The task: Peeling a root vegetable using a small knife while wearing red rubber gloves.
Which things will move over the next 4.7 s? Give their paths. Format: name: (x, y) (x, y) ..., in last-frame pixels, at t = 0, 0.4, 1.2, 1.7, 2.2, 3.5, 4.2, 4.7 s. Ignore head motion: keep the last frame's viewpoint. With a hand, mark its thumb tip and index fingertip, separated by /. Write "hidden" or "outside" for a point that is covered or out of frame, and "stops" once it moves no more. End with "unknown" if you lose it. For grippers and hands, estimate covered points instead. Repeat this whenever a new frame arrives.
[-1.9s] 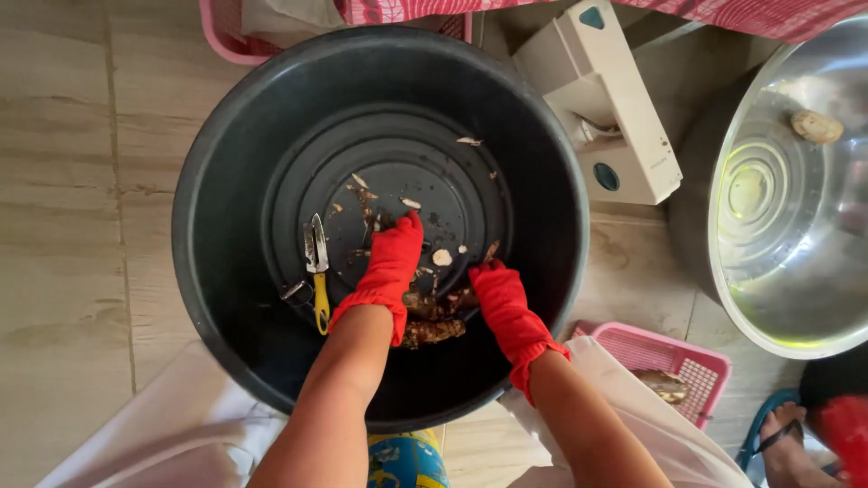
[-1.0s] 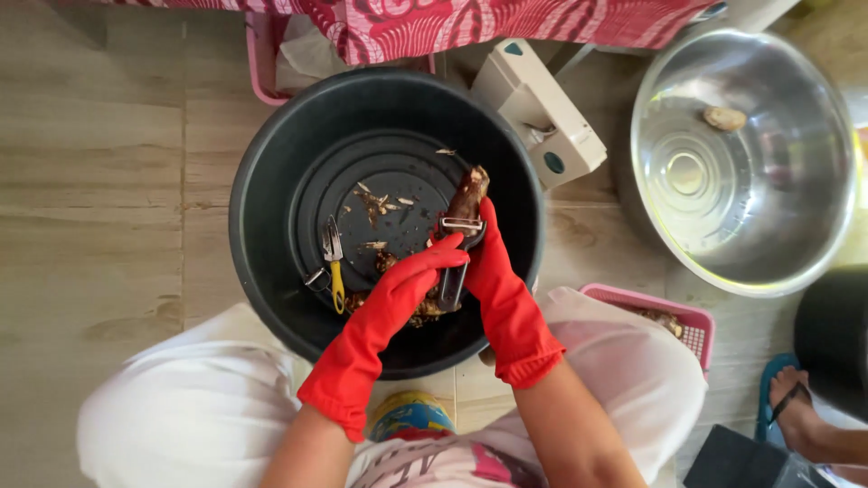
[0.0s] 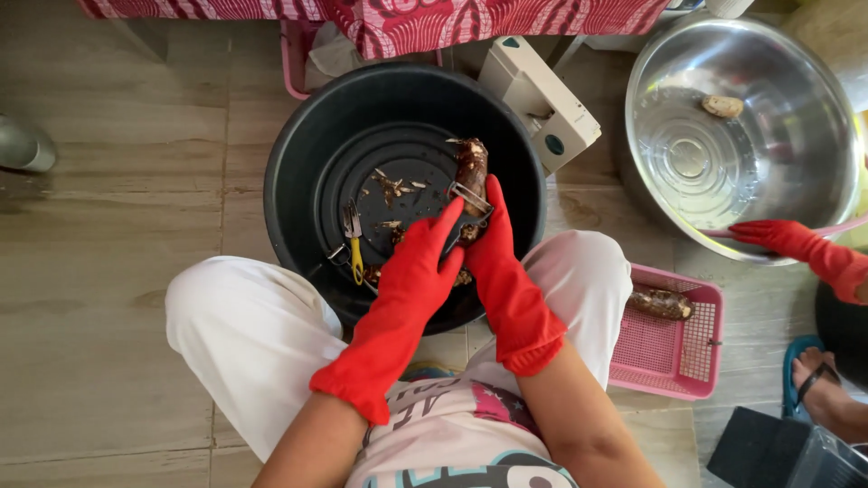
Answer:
brown taro root: (469, 184) (458, 198) (454, 207) (459, 196) (466, 197) (449, 196) (458, 188) (459, 198)
black-handled Y peeler: (462, 217) (434, 180) (438, 206) (457, 238) (445, 214) (435, 174) (447, 194) (441, 209)
left hand: (462, 251)/(460, 202) (431, 190)/(429, 164) (435, 216)/(434, 195) (456, 254)/(453, 226) (447, 229)/(446, 201) (435, 189)/(426, 156) (445, 201)/(445, 170) (442, 219)/(439, 186)
right hand: (500, 185)/(476, 185) (484, 181)/(479, 176) (471, 200)/(463, 186) (489, 196)/(463, 196) (488, 212)/(468, 193) (471, 181)/(441, 188) (471, 173)/(449, 176) (471, 170)/(443, 174)

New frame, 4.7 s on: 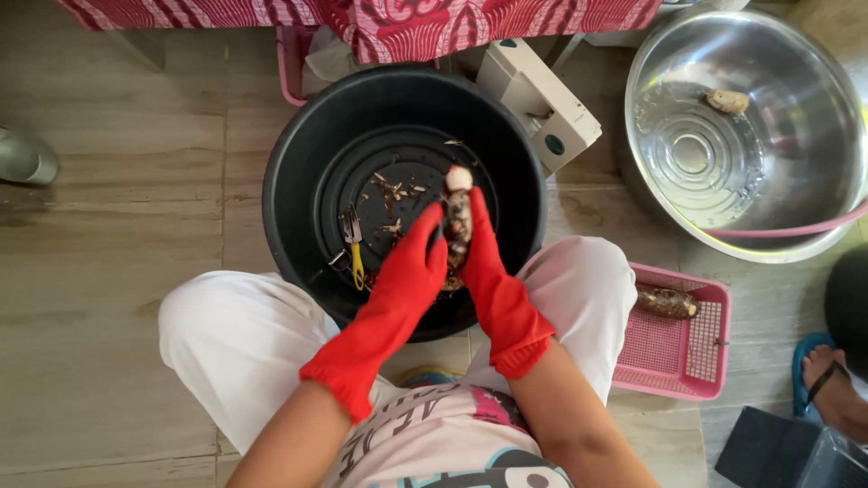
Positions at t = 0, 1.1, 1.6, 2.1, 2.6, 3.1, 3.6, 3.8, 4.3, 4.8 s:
brown taro root: (458, 214) (445, 235) (458, 222) (450, 229) (459, 219) (456, 221) (460, 214) (457, 219) (450, 223) (467, 211)
black-handled Y peeler: (441, 226) (429, 216) (433, 238) (429, 234) (431, 209) (432, 201) (429, 211) (440, 198) (438, 186) (432, 226)
left hand: (442, 237)/(439, 203) (422, 237)/(419, 199) (432, 255)/(432, 222) (428, 250)/(426, 218) (433, 231)/(427, 194) (429, 217)/(425, 180) (429, 232)/(424, 195) (437, 217)/(434, 183) (433, 207)/(430, 174) (432, 235)/(431, 201)
right hand: (470, 187)/(442, 190) (448, 195)/(428, 214) (471, 189)/(443, 198) (462, 198)/(432, 215) (475, 187)/(446, 195) (466, 186)/(442, 197) (473, 185)/(449, 195) (464, 187)/(440, 200) (470, 189)/(439, 202) (491, 185)/(461, 193)

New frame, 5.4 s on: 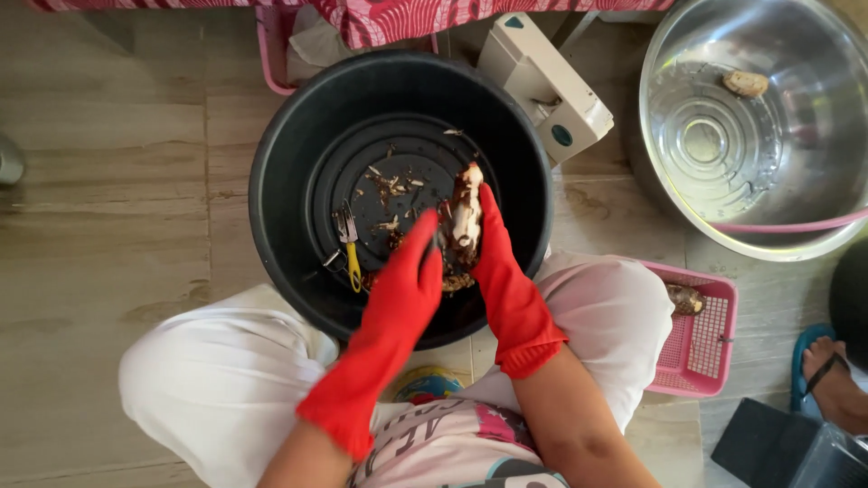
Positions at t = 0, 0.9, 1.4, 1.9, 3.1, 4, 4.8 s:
black-handled Y peeler: (437, 236) (452, 233) (451, 200) (445, 202) (452, 221) (443, 215) (447, 250)
left hand: (436, 250)/(433, 213) (452, 248)/(451, 213) (451, 214)/(447, 182) (444, 212)/(439, 181) (449, 234)/(450, 201) (442, 234)/(441, 196) (445, 265)/(449, 229)
right hand: (476, 190)/(456, 196) (459, 208)/(470, 193) (460, 194)/(455, 189) (464, 195)/(438, 196) (476, 195)/(447, 199) (479, 188)/(447, 194) (491, 180)/(455, 193)

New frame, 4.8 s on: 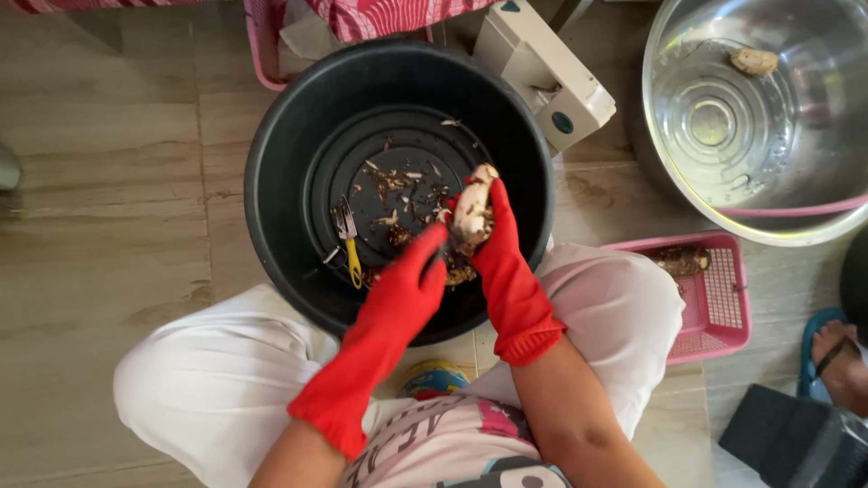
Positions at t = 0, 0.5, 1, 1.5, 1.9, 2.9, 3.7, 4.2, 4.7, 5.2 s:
black-handled Y peeler: (442, 251) (440, 235) (458, 212) (459, 232) (460, 226) (443, 216) (447, 256) (439, 252) (429, 247) (448, 195)
left hand: (439, 267)/(443, 229) (434, 258)/(436, 218) (459, 227)/(460, 188) (451, 257)/(456, 215) (454, 248)/(456, 209) (441, 236)/(436, 192) (444, 281)/(444, 240) (437, 272)/(436, 231) (424, 266)/(420, 223) (449, 212)/(447, 173)
right hand: (486, 175)/(451, 190) (516, 192)/(478, 174) (498, 183)/(480, 182) (486, 183)/(449, 178) (500, 172)/(450, 185) (506, 176)/(475, 168) (508, 175)/(472, 190) (502, 171)/(479, 181) (512, 171)/(487, 179) (469, 176)/(455, 187)

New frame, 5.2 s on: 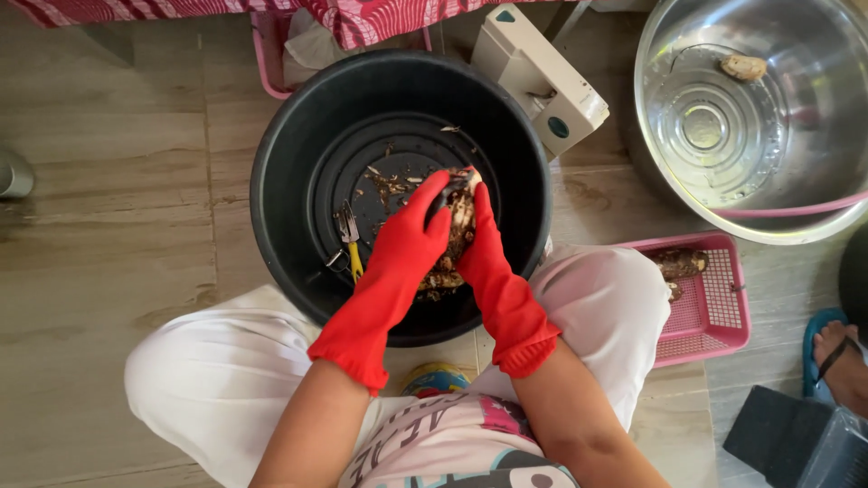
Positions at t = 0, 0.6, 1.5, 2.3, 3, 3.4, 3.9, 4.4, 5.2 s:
brown taro root: (461, 213) (460, 214) (461, 218) (459, 222) (479, 211) (474, 210) (481, 205) (484, 202) (483, 210)
black-handled Y peeler: (448, 194) (448, 205) (435, 230) (441, 220) (455, 262) (450, 264) (445, 254) (457, 247) (451, 246)
left hand: (448, 209)/(446, 172) (442, 223)/(444, 186) (429, 253)/(435, 214) (435, 236)/(436, 194) (449, 284)/(452, 246) (444, 288)/(451, 249) (433, 273)/(439, 232) (446, 269)/(459, 234) (434, 272)/(455, 240)
right hand: (468, 176)/(455, 189) (460, 178)/(440, 190) (489, 190)/(461, 186) (471, 187)/(440, 193) (518, 193)/(475, 190) (509, 188)/(471, 189) (502, 184)/(484, 184) (494, 174)/(501, 182) (501, 180)/(474, 192)

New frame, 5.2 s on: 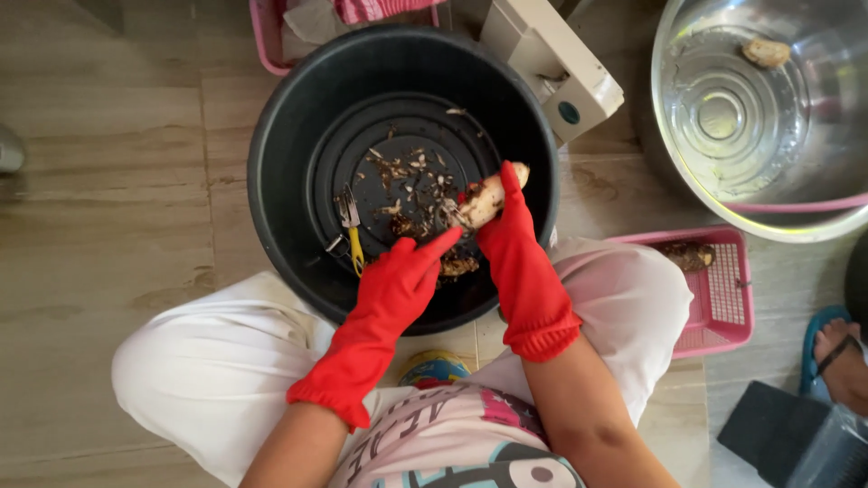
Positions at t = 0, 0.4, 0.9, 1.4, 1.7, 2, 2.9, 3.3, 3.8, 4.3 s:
brown taro root: (488, 198) (497, 204) (485, 212) (466, 226) (468, 227) (479, 212) (493, 209) (482, 202) (485, 219) (484, 209)
black-handled Y peeler: (454, 239) (454, 238) (428, 266) (432, 257) (432, 257) (432, 257) hidden hidden hidden hidden
yellow-handled peeling knife: (353, 229) (353, 229) (353, 229) (347, 223) (359, 212) (417, 161) (491, 242) (481, 267) (500, 227) (478, 252)
left hand: (436, 264)/(458, 231) (439, 265)/(463, 230) (427, 261)/(423, 248) (370, 243)/(356, 243) (366, 237)/(356, 232) (405, 184)/(408, 181) (471, 266)/(470, 232) (449, 290)/(455, 256) (473, 257)/(471, 225) (450, 279)/(448, 247)
right hand: (508, 168)/(479, 179) (509, 169)/(480, 183) (512, 178)/(472, 185) (485, 193)/(440, 194) (506, 212)/(475, 193) (515, 207)/(518, 181) (523, 197)/(544, 192) (523, 204)/(544, 200) (522, 208)/(542, 204) (516, 225)/(536, 220)

